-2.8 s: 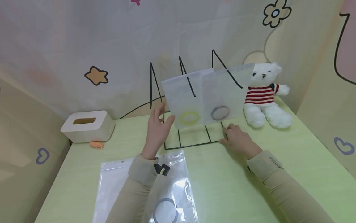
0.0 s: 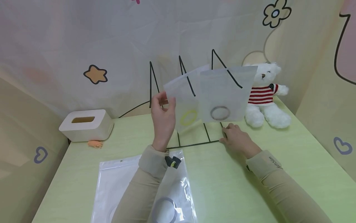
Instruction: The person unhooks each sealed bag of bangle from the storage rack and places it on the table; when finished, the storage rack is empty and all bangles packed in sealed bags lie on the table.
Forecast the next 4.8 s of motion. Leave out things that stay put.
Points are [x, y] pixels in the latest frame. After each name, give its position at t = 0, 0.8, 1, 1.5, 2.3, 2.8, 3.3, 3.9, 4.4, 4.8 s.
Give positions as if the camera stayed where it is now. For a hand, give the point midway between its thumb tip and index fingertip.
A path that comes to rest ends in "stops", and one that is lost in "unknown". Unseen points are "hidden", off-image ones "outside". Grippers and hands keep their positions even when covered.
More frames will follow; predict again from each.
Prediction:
clear bag with yellow bangle: [186, 101] [187, 102] [187, 102] [188, 106] [188, 109] [189, 111] [190, 115] [194, 121] [196, 133] [199, 155]
left hand: [174, 97] [176, 96] [175, 96] [175, 97] [175, 99] [175, 101] [175, 104] [174, 109] [174, 120] [178, 133]

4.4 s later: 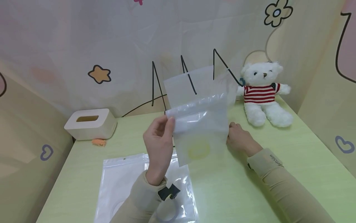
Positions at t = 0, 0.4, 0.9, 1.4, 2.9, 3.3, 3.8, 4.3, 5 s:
clear bag with yellow bangle: [198, 131] [201, 153] [204, 163] [215, 179] [218, 180] stops
left hand: [176, 118] [180, 131] [181, 135] [191, 147] [187, 149] [186, 147] [174, 133] stops

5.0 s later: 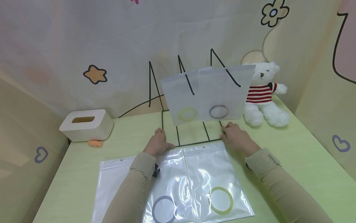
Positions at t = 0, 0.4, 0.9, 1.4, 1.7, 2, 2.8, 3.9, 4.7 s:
clear bag with gray-brown bangle: [224, 94] [224, 94] [224, 94] [224, 94] [224, 94] [224, 94] [224, 94] [227, 94] [233, 100]
right hand: [220, 131] [220, 131] [223, 129] [232, 114] [246, 93] [252, 78] [249, 73] [250, 76] [251, 77]

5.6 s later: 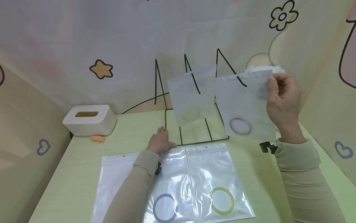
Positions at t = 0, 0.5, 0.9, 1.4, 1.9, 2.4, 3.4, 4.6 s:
clear bag with gray-brown bangle: [245, 106] [248, 109] [250, 112] [254, 117] [261, 123] [273, 136] [273, 148] [264, 163]
right hand: [265, 81] [270, 84] [273, 86] [276, 89] [286, 94] [306, 105] [294, 115] [274, 127]

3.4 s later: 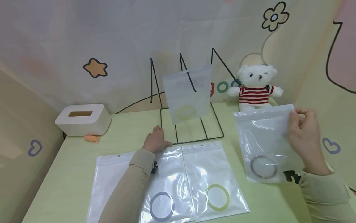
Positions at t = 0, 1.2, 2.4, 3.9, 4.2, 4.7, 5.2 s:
clear bag with gray-brown bangle: [266, 144] [257, 159] [255, 170] [241, 180] stops
right hand: [286, 112] [267, 124] [261, 136] [254, 129] [240, 114] [221, 93] [212, 82]

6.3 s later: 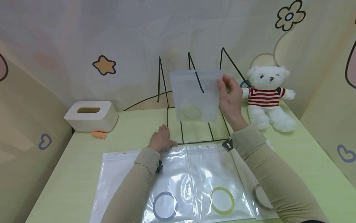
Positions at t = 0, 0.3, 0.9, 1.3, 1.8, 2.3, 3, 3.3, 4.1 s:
clear bag with yellow bangle: [196, 96] [197, 97] [200, 98] [200, 99] [200, 101] [202, 104] [203, 108] [203, 109] [205, 113]
right hand: [218, 80] [217, 81] [217, 82] [218, 82] [219, 83] [221, 85] [223, 89] [224, 91] [227, 93]

